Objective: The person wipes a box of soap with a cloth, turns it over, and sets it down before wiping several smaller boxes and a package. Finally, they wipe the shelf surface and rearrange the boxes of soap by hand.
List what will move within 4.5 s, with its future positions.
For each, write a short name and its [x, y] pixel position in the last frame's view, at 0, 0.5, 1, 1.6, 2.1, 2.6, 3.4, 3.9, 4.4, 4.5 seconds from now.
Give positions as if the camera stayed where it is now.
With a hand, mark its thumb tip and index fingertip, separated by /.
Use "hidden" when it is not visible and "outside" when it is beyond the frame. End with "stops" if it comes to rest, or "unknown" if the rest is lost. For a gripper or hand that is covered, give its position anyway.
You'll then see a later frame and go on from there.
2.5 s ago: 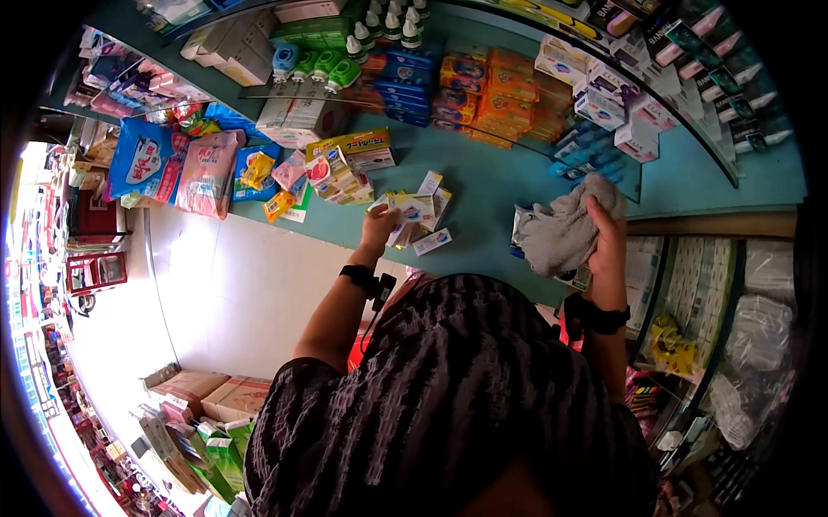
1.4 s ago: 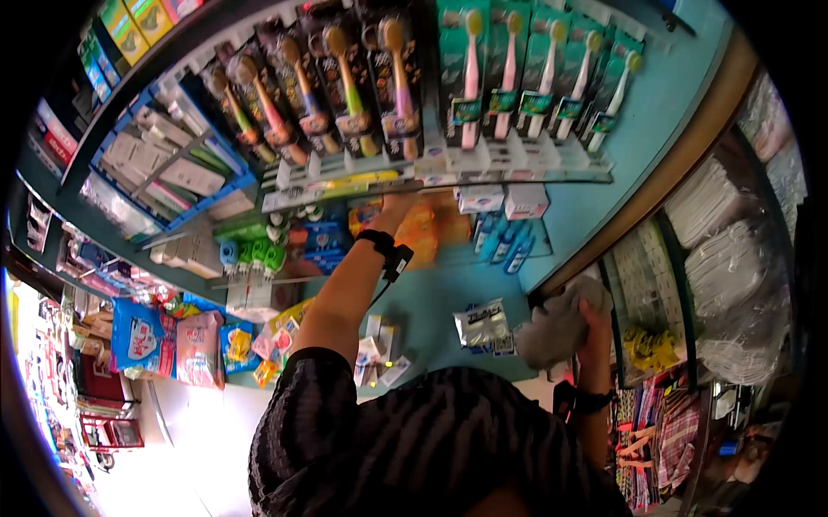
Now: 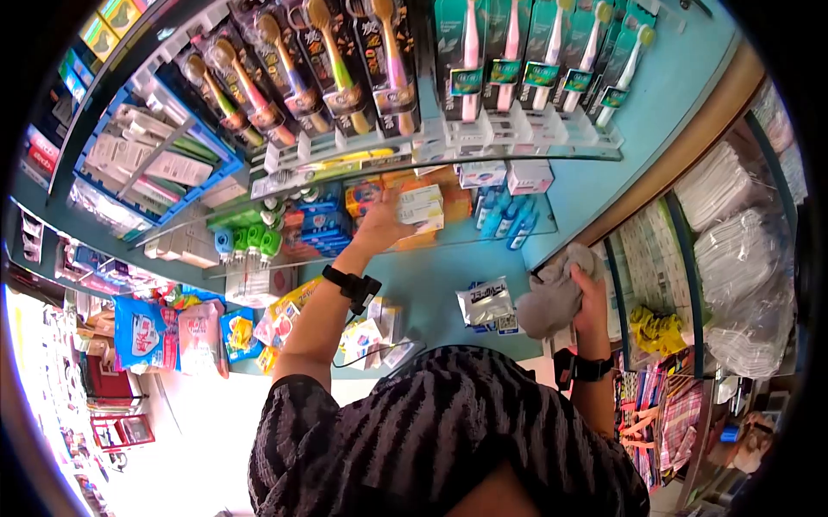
grey cloth: [554, 295] [541, 308] [519, 300] [496, 283] [503, 275] [501, 248] [499, 301] [489, 253] [498, 267] [498, 276]
white and yellow soap box: [422, 215] [418, 228] [422, 233] [461, 271] [468, 295] [473, 289] [467, 310] [444, 274] [457, 272] [451, 266]
left hand: [417, 228]/[401, 188] [406, 245]/[393, 215] [417, 251]/[404, 229] [451, 288]/[442, 261] [446, 271]/[470, 262] [453, 270]/[474, 253] [459, 304]/[463, 284] [426, 261]/[452, 248] [429, 262]/[458, 254] [423, 257]/[452, 248]
right hand: [577, 266]/[576, 252] [563, 281]/[560, 265] [526, 280]/[524, 265] [497, 275]/[496, 250] [491, 286]/[493, 261] [486, 272]/[493, 250] [492, 279]/[481, 267] [471, 280]/[459, 256] [487, 264]/[484, 240] [501, 264]/[494, 242]

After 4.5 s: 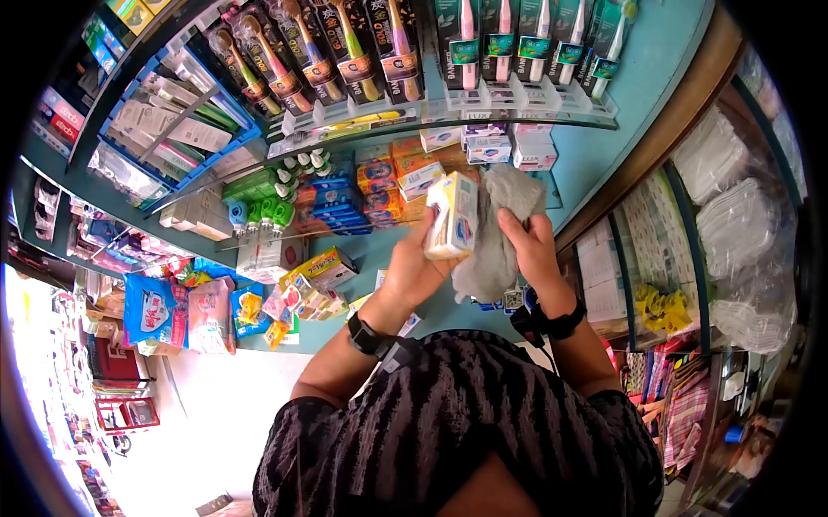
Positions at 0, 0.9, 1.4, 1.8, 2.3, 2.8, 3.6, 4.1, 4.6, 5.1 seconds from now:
grey cloth: [498, 230] [497, 253] [462, 282] [490, 273] [481, 284] [503, 273] [506, 210] [496, 264] [514, 242] [510, 241]
white and yellow soap box: [452, 216] [461, 233] [378, 236] [360, 300] [365, 298] [363, 300] stops
white and yellow soap box: [419, 180] [419, 180] [419, 180] [419, 180] [419, 180] [419, 180] [475, 236] [472, 237] [475, 235] [480, 228]
left hand: [426, 209]/[453, 202] [466, 244]/[466, 224] [387, 246]/[376, 222] [359, 305]/[353, 297] [358, 304]/[351, 299] [386, 229]/[371, 207] [484, 244]/[482, 216] [477, 249]/[467, 220] [451, 221]/[454, 204] [462, 232]/[467, 210]
right hand: [500, 216]/[494, 199] [498, 219]/[484, 208] [463, 246]/[459, 233] [499, 234]/[498, 226] [494, 241]/[493, 231] [518, 240]/[515, 229] [491, 232]/[497, 212] [508, 217]/[500, 215] [506, 219]/[499, 209] [532, 197]/[521, 191]

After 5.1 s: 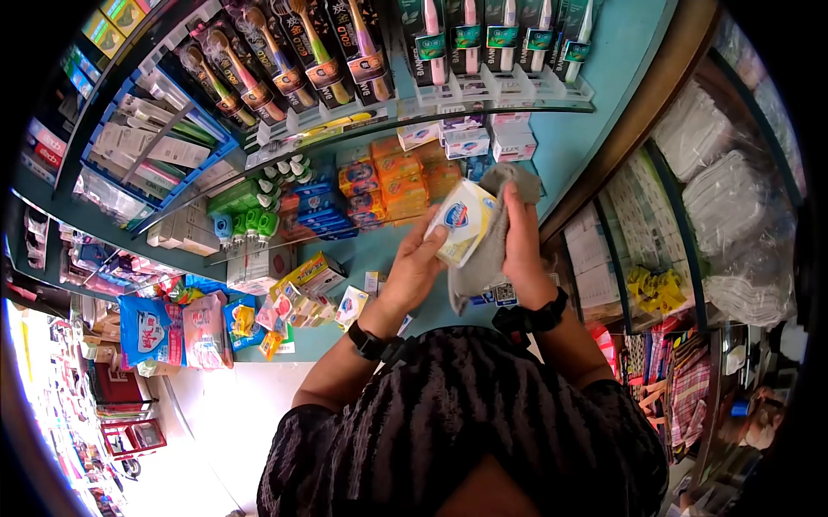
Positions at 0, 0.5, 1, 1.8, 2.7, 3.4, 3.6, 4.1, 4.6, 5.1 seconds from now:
grey cloth: [492, 233] [480, 201] [479, 246] [456, 254] [451, 273] [463, 265] [460, 267] [468, 246] [456, 235] [486, 205]
white and yellow soap box: [461, 222] [438, 199] [446, 222] [414, 234] [403, 277] [345, 307] [347, 305] [347, 304] stops
left hand: [441, 227]/[446, 206] [446, 222]/[431, 195] [425, 222]/[439, 212] [403, 231]/[413, 212] [403, 280]/[402, 259] [342, 307]/[339, 306] [346, 309]/[336, 304] [382, 277]/[374, 258] [435, 225]/[445, 217] [463, 266]/[467, 225]
right hand: [510, 186]/[500, 182] [456, 217]/[460, 193] [487, 196]/[473, 186] [476, 216]/[464, 203] [445, 236]/[440, 227] [473, 220]/[471, 208] [479, 218]/[478, 207] [491, 208]/[477, 200] [482, 223]/[476, 209] [501, 195]/[489, 182]

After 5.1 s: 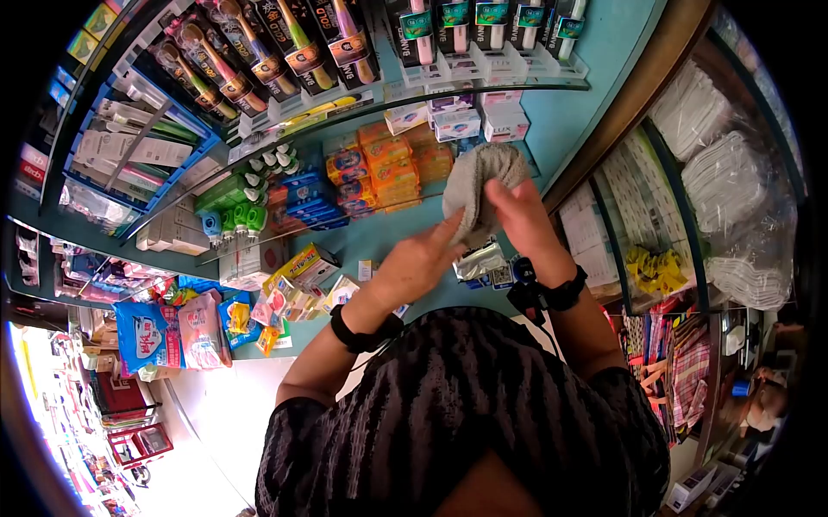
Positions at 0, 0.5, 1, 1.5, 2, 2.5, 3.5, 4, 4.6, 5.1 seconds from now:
grey cloth: [480, 187] [445, 205] [440, 212] [448, 236] [451, 227] [445, 222] [491, 207] [505, 219] [522, 213] [478, 158]
white and yellow soap box: [406, 118] [406, 118] [406, 118] [406, 118] [406, 118] [406, 118] [406, 118] [405, 125] [409, 131] [439, 171]
left hand: [459, 252]/[461, 209] [416, 214]/[428, 211] [403, 203]/[419, 180] [379, 223]/[409, 198] [398, 216]/[405, 193] [455, 210]/[456, 187] [454, 261]/[469, 227] [401, 143]/[386, 123] [408, 138]/[395, 122] [448, 216]/[443, 176]
right hand: [496, 176]/[482, 163] [479, 170]/[473, 150] [498, 199]/[490, 197] [509, 200]/[508, 177] [507, 206]/[511, 189] [463, 239]/[449, 207] [525, 179]/[494, 171] [540, 190]/[512, 183] [531, 199]/[524, 186] [436, 199]/[454, 161]

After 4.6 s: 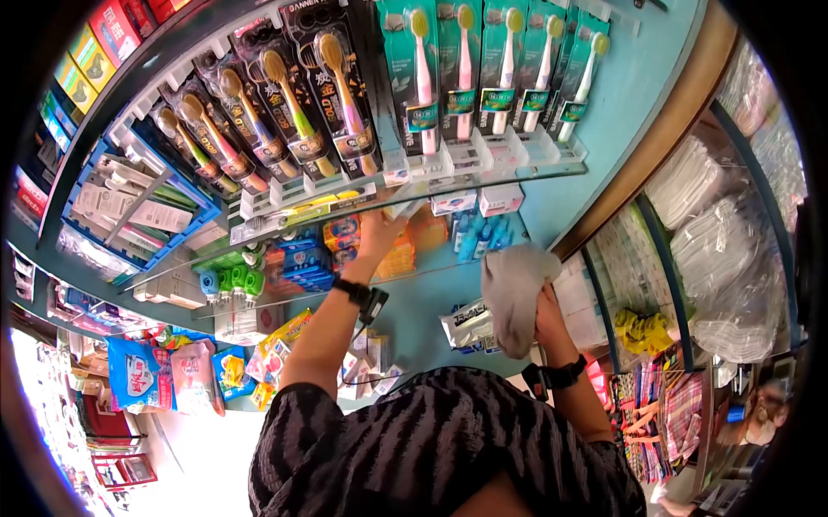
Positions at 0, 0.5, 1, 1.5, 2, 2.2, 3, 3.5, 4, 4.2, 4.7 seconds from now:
grey cloth: [515, 293] [476, 254] [475, 302] [479, 319] [490, 305] [480, 289] [478, 288] [466, 322] [454, 322] [479, 316] [479, 315]
white and yellow soap box: [406, 207] [439, 276] [460, 330] [453, 334] [444, 309] [440, 299] [419, 283] [424, 311] [369, 325] [335, 350] [333, 365]
left hand: [407, 220]/[394, 200] [446, 310]/[443, 276] [444, 342]/[442, 307] [445, 344]/[441, 313] [428, 303]/[432, 283] [420, 288]/[435, 271] [410, 281]/[409, 258] [419, 314]/[410, 277] [372, 335]/[349, 293] [338, 355]/[316, 323] [332, 364]/[329, 353]
right hand: [524, 281]/[518, 266] [436, 297]/[453, 254] [488, 262]/[471, 261] [488, 286]/[467, 296] [517, 297]/[470, 269] [461, 320]/[443, 294] [457, 325]/[456, 294] [481, 286]/[464, 283] [474, 288]/[464, 288] [499, 283]/[491, 279] [496, 284]/[490, 274]

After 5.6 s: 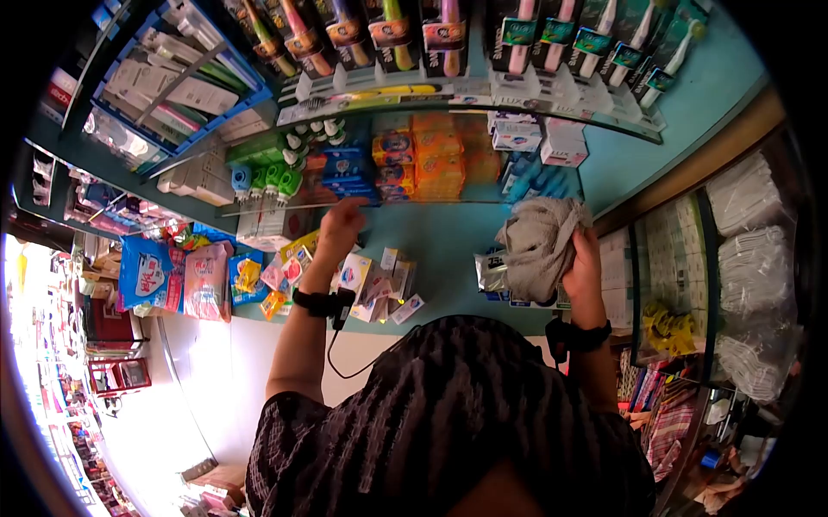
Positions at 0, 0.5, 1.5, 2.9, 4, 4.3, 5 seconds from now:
grey cloth: [540, 246] [577, 253] [584, 261] [570, 289] [482, 191] [435, 152] [424, 150]
left hand: [362, 219]/[364, 204] [447, 117]/[447, 96] [453, 119]/[449, 93] [456, 280]/[436, 258] [468, 190]/[467, 175] [410, 130]/[406, 118] [439, 134]/[415, 111]
right hand: [577, 223]/[566, 209] [615, 235]/[604, 220] [617, 251]/[611, 237] [604, 277]/[595, 259] [481, 219]/[474, 185] [521, 184]/[516, 165] [538, 178]/[542, 161]

